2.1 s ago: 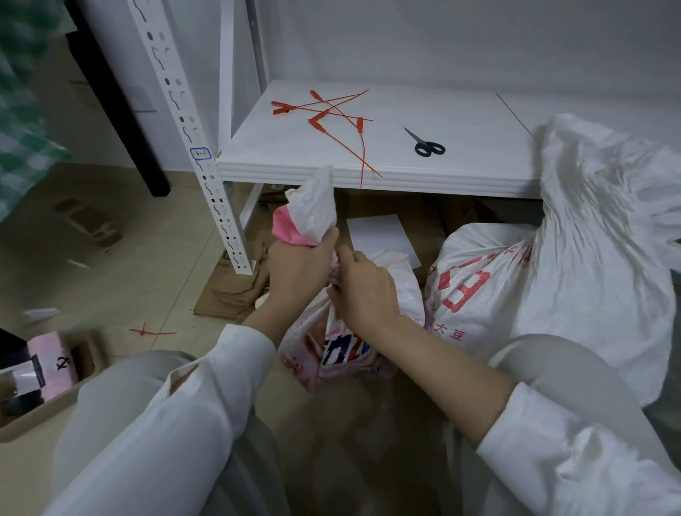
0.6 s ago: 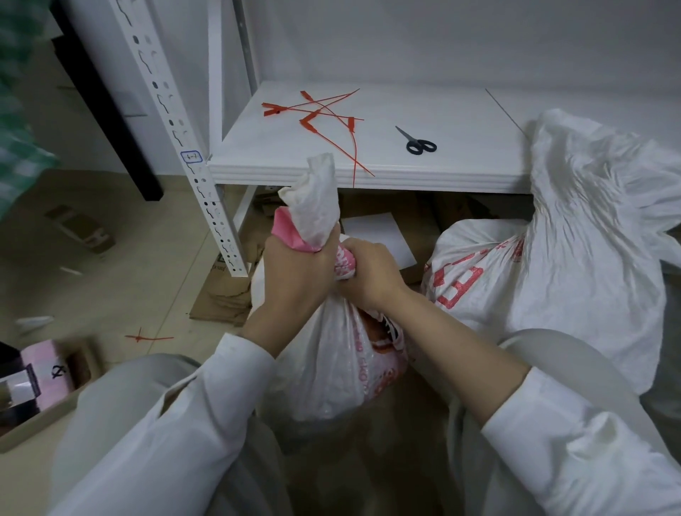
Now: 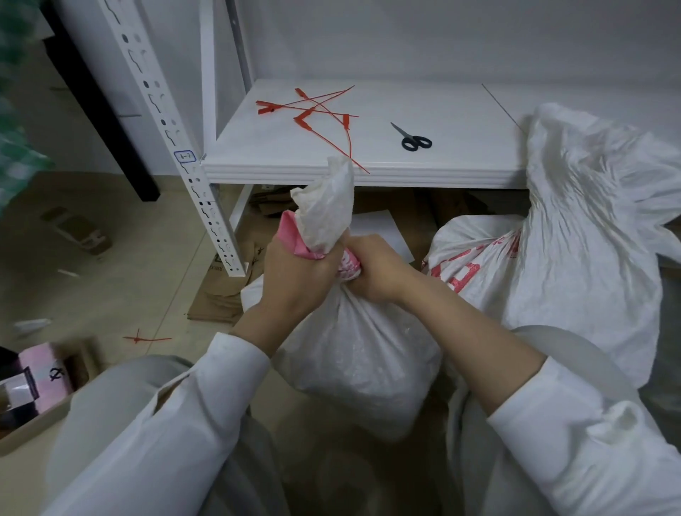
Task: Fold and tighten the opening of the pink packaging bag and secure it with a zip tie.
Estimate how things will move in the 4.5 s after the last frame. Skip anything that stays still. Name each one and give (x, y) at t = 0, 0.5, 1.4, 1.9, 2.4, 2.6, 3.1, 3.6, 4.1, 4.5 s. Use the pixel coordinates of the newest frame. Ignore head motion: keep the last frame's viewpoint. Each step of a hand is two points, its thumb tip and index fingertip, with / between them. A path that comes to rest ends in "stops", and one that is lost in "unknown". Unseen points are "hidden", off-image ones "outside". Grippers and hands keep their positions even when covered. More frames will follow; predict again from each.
white and pink packaging bag: (349, 330) (354, 345) (331, 293) (346, 350) (342, 355) (337, 355) (333, 338) (326, 325) (322, 363) (323, 378)
left hand: (350, 229)/(323, 216) (361, 264)/(335, 248) (320, 237)/(315, 244) (342, 254)/(330, 257) (340, 271)/(339, 281) (314, 261)/(322, 278) (320, 266)/(325, 279) (333, 266)/(331, 271) (344, 306)/(326, 298) (318, 323)/(272, 320)
right hand: (337, 270)/(333, 261) (344, 294)/(331, 277) (342, 267)/(347, 237) (340, 291)/(339, 278) (335, 307)/(331, 286) (348, 291)/(347, 272) (318, 308)/(354, 274) (328, 284)/(351, 263) (327, 319)/(332, 312) (319, 331)/(315, 320)

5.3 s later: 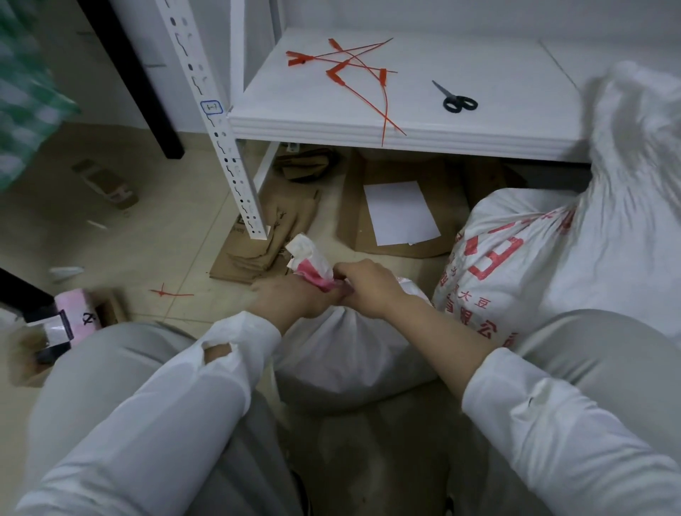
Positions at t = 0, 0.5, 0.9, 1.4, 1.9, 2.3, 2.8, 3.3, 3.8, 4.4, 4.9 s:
white and pink packaging bag: (346, 343) (342, 345) (349, 347) (354, 330) (346, 318) (346, 313) (349, 317) (358, 334) (364, 335) (363, 329) (365, 325)
red zip tie: (386, 101) (386, 101) (386, 101) (386, 101) (386, 101) (386, 93) (371, 53) (323, 220) (348, 275) (355, 260) (357, 268)
left hand: (359, 280)/(330, 287) (327, 306)/(320, 268) (318, 324)/(320, 290) (326, 285)/(322, 273) (335, 271)/(328, 252) (336, 268)/(330, 249) (339, 263)/(333, 249) (324, 286)/(322, 262) (332, 294)/(327, 283) (334, 283)/(334, 264) (330, 270)/(351, 257)
right hand: (329, 297)/(337, 287) (332, 298)/(333, 291) (331, 308)/(331, 288) (354, 229)/(342, 228) (363, 146)/(368, 135) (401, 128)/(399, 118) (414, 93)/(406, 82) (388, 221)/(375, 220) (395, 256)/(383, 255) (378, 252)/(370, 254) (367, 264)/(347, 269)

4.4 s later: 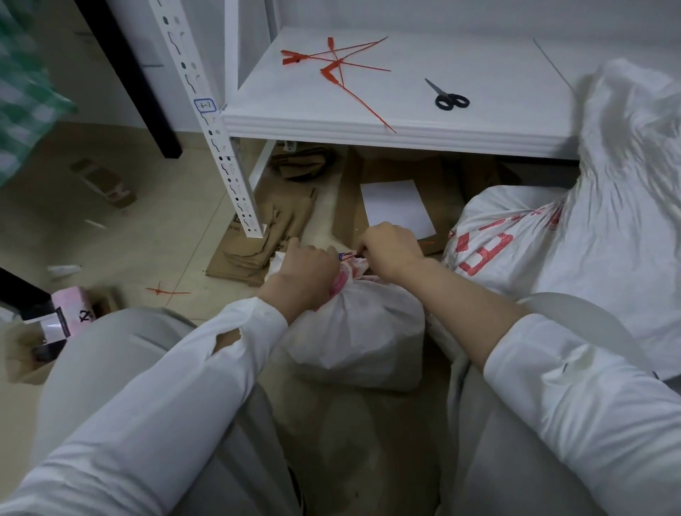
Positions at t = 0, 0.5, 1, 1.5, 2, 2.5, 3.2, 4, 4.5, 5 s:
red zip tie: (347, 256) (348, 265) (349, 266) (350, 266) (315, 298) (320, 294) (322, 302) (325, 312) (348, 291) (367, 307)
left hand: (325, 279)/(324, 261) (320, 266)/(342, 253) (326, 266)/(343, 258) (322, 268)/(330, 264) (324, 263)/(338, 260) (326, 261)/(347, 252) (328, 253)/(329, 265) (330, 248)/(337, 276) (333, 252)/(352, 282) (353, 292)/(364, 291)
right hand: (369, 248)/(361, 250) (358, 261)/(338, 265) (346, 299)/(338, 269) (354, 257)/(353, 262) (362, 262)/(350, 263) (338, 293)/(342, 272) (343, 272)/(359, 274) (346, 268)/(357, 273) (355, 269)/(362, 270) (351, 275)/(362, 268)

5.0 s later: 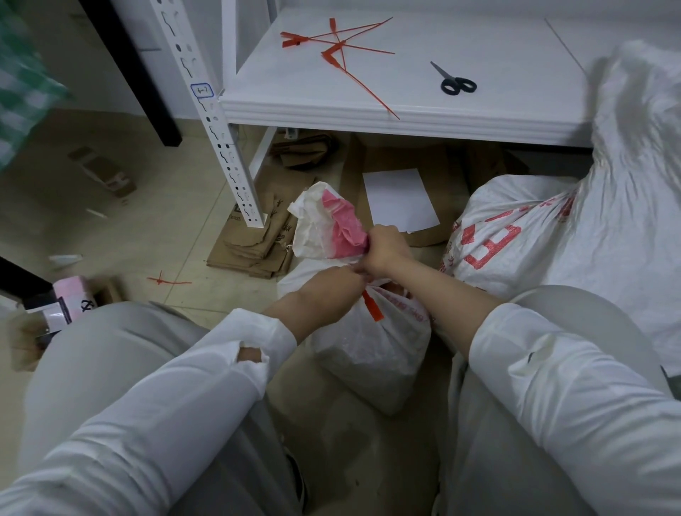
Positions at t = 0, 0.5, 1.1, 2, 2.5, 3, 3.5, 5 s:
red zip tie: (368, 299) (372, 303) (370, 295) (378, 294) (381, 294) (375, 283) (374, 277) (364, 260)
left hand: (354, 283)/(365, 283) (335, 310)/(344, 301) (337, 316)/(340, 305) (375, 296)/(378, 285) (379, 303)/(367, 303) (373, 285)/(360, 284) (373, 282)/(360, 285) (374, 275)/(365, 267)
right hand: (352, 266)/(363, 259) (365, 253)/(360, 260) (361, 264)/(360, 263) (368, 282)/(372, 277) (359, 280)/(365, 278) (368, 272)/(369, 271) (370, 275)/(369, 272) (362, 260)/(368, 261)

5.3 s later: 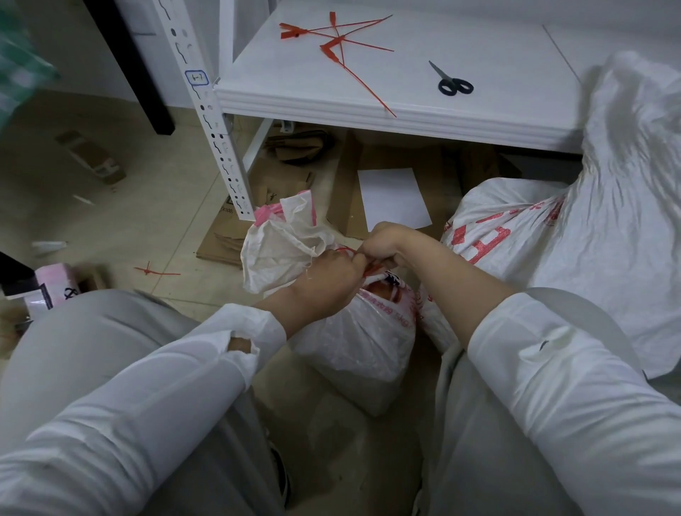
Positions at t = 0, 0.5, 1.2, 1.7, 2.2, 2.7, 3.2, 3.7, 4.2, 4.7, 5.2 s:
red zip tie: (355, 256) (354, 255) (352, 264) (348, 266) (343, 268) (343, 266) (347, 264) (344, 262) (345, 267) (343, 252) (338, 251)
left hand: (360, 273)/(351, 269) (355, 281)/(349, 274) (362, 282)/(344, 265) (358, 265)/(346, 267) (351, 271)/(329, 264) (345, 271)/(329, 266) (335, 268)/(335, 255) (348, 270)/(345, 265) (314, 281)/(346, 242) (328, 277)/(346, 232) (325, 287)/(343, 231)
right hand: (360, 263)/(361, 261) (362, 264)/(358, 263) (358, 279)/(355, 273) (353, 271)/(354, 267) (348, 271)/(350, 269) (346, 277)/(346, 277) (350, 281)/(349, 286) (354, 277)/(355, 278) (355, 272)/(358, 280) (348, 262)/(346, 272) (346, 267)/(341, 271)

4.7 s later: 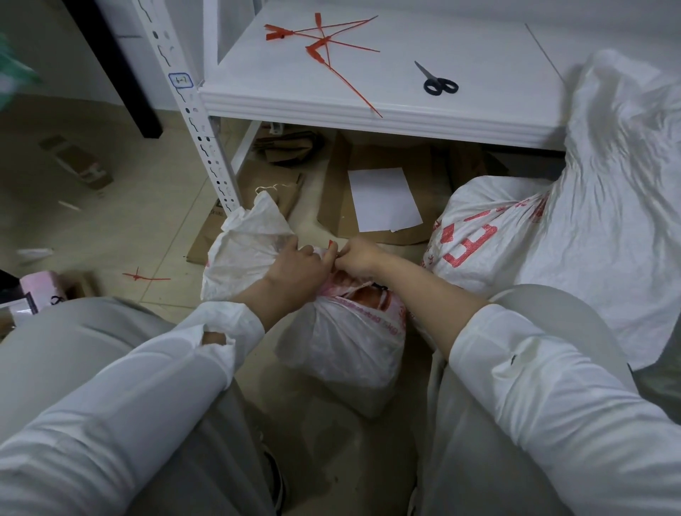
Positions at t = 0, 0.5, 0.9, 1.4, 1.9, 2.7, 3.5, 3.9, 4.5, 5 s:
white and pink packaging bag: (336, 317) (334, 318) (333, 322) (335, 319) (325, 323) (328, 328) (323, 315) (323, 318) (332, 324) (336, 323)
red zip tie: (332, 253) (327, 252) (336, 262) (342, 257) (324, 265) (327, 266) (326, 258) (333, 261) (334, 262) (338, 267)
left hand: (317, 278)/(335, 232) (315, 289)/(332, 232) (315, 266)/(336, 228) (312, 262)/(321, 253) (306, 292)/(305, 258) (307, 300)/(311, 267) (315, 278)/(305, 262) (324, 276)/(309, 268) (340, 290)/(336, 250) (341, 284)/(344, 245)
right hand: (337, 263)/(336, 273) (336, 268)/(331, 272) (338, 268)/(332, 277) (335, 270)/(341, 272) (315, 282)/(321, 287) (329, 282)/(333, 275) (326, 274)/(327, 259) (330, 276)/(331, 266) (338, 288)/(340, 280) (342, 258)/(356, 273)

